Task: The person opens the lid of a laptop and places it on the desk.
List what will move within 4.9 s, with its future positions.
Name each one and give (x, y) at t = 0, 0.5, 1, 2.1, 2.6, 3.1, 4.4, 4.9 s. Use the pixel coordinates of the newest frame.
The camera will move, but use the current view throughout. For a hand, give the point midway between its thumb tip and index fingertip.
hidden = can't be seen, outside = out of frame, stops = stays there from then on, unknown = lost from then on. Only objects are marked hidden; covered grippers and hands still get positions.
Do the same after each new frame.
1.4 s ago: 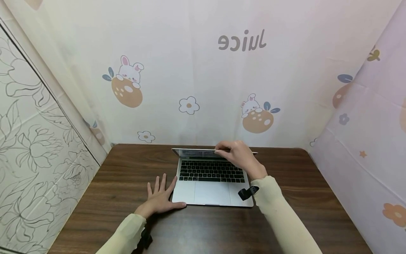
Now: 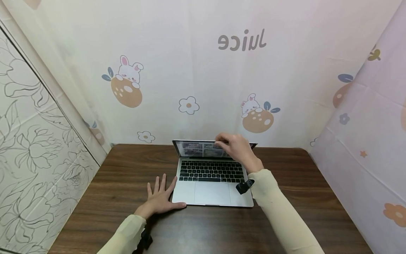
silver laptop: (213, 169) (212, 168) (213, 167) (213, 165) (213, 165) (213, 164) stops
right hand: (221, 143) (221, 140) (221, 135) (221, 129) (220, 127) (220, 125) (219, 122) (219, 120)

